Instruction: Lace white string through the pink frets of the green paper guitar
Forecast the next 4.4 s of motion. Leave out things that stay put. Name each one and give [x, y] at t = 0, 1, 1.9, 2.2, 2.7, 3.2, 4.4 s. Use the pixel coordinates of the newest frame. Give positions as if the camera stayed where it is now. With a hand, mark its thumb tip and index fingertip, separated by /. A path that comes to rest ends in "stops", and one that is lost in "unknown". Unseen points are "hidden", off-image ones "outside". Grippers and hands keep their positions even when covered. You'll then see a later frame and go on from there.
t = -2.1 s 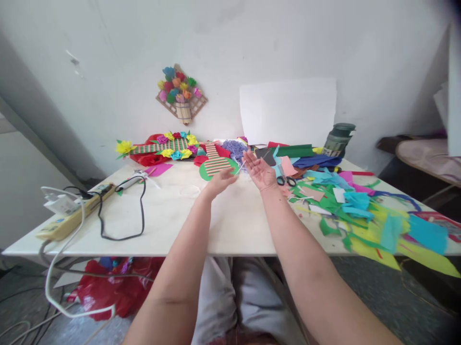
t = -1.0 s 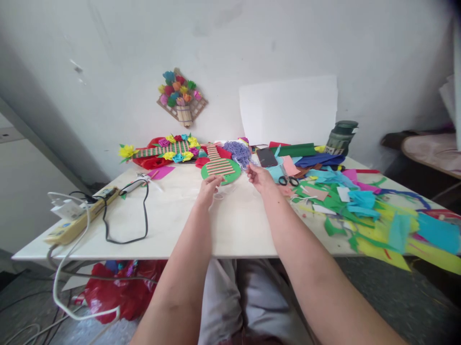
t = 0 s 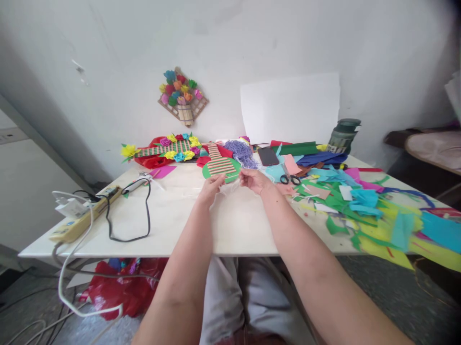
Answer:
right hand: [240, 170]/[241, 173] [242, 170]/[243, 173] [264, 159]/[265, 164] [266, 159]/[264, 162] [252, 163]/[251, 164] [243, 169]/[244, 171] [242, 170]/[245, 172]

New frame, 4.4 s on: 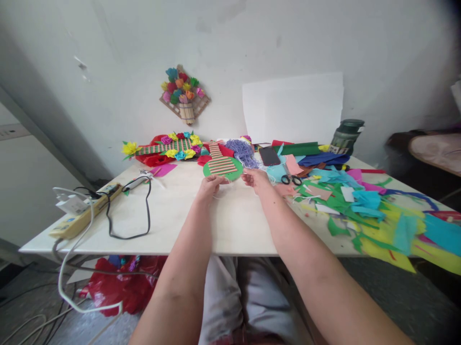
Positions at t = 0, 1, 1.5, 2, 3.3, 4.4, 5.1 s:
left hand: [225, 177]/[222, 183] [225, 174]/[224, 179] [223, 173]/[222, 178] [218, 174]/[214, 169] [225, 173]/[224, 177] [209, 171]/[205, 171] [215, 175]/[208, 175]
right hand: [244, 169]/[246, 171] [236, 174]/[237, 177] [236, 174]/[238, 178] [247, 165]/[249, 164] [227, 173]/[226, 177] [236, 172]/[238, 174] [237, 171]/[239, 174]

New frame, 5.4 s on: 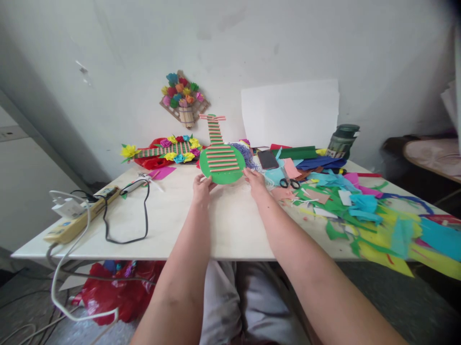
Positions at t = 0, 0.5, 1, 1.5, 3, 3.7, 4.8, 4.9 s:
white string: [239, 182] [237, 186] [240, 173] stops
left hand: [212, 177]/[205, 175] [219, 177]/[218, 170] [221, 180]/[219, 172] stops
right hand: [244, 168]/[245, 170] [240, 170]/[242, 173] [241, 169]/[242, 173] [244, 167]/[244, 170] [237, 170]/[235, 172] stops

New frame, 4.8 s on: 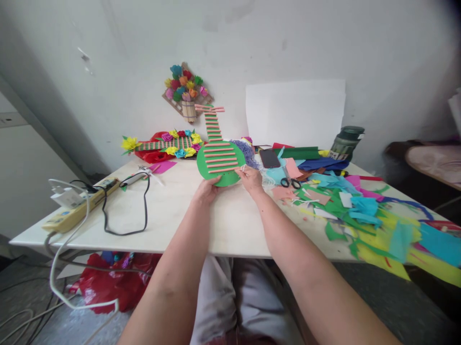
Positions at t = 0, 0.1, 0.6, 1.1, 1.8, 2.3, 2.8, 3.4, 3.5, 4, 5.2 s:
green paper guitar with pink frets: [219, 154] [220, 152] [219, 150] [221, 153] [219, 158] [216, 154] [219, 152] [223, 151] [225, 151] stops
white string: [241, 170] [241, 170] [241, 170] [241, 174] [245, 168] [232, 187] [233, 187] [242, 175] [244, 177] [246, 183] [246, 179]
right hand: [236, 170]/[234, 172] [236, 170]/[235, 172] [237, 170]/[235, 171] [239, 167]/[239, 170] [244, 163]/[244, 167] [238, 167]/[240, 170] [238, 168]/[240, 171] [252, 161]/[249, 165] [249, 163]/[248, 169] [237, 173]/[238, 176] [242, 164]/[238, 167]

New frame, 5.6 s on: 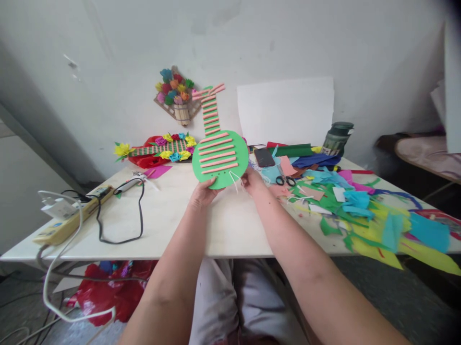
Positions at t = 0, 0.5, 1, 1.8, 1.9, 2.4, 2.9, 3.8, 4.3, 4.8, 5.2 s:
green paper guitar with pink frets: [217, 148] [195, 151] [196, 152] [203, 153] [201, 153] [199, 152] [204, 152] [207, 153] [211, 152] [212, 147] [216, 149]
white string: [236, 180] [228, 165] [233, 168] [226, 180] [226, 183] [224, 180] [220, 182] [220, 183] [225, 188] [229, 190] [225, 193]
left hand: [216, 179]/[214, 168] [201, 174]/[197, 165] [202, 175]/[197, 166] [205, 175]/[203, 168] [204, 175]/[202, 168] [201, 174]/[202, 167] [199, 174]/[201, 164] [202, 174]/[206, 166] [207, 176]/[206, 167] [211, 176]/[207, 166] [210, 174]/[201, 163]
right hand: [242, 164]/[242, 169] [267, 162]/[263, 163] [275, 160]/[273, 158] [243, 162]/[240, 161] [241, 165]/[239, 165] [235, 172]/[232, 170] [231, 175]/[227, 177] [228, 174]/[224, 175] [229, 172]/[229, 176] [231, 172]/[235, 178] [230, 173]/[234, 178]

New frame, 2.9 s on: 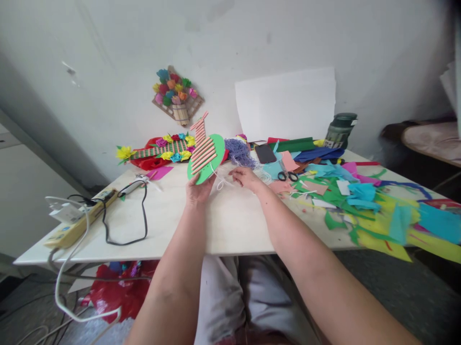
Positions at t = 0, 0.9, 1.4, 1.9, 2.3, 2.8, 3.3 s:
green paper guitar with pink frets: [204, 151] [208, 152] [211, 151] [212, 146] [216, 148] [220, 150] [222, 155]
white string: [221, 180] [221, 181] [226, 187] [231, 188] [227, 191] [224, 191] [222, 199]
left hand: [200, 173]/[202, 164] [203, 173]/[207, 165] [208, 175]/[207, 166] [212, 175]/[207, 165] [211, 173]/[202, 162] [208, 172]/[201, 164] [204, 172]/[211, 173]
right hand: [232, 173]/[229, 175] [229, 172]/[226, 173] [230, 170]/[230, 174] [232, 170]/[237, 176] [231, 171]/[235, 176] [230, 176]/[230, 180] [222, 180]/[222, 185]

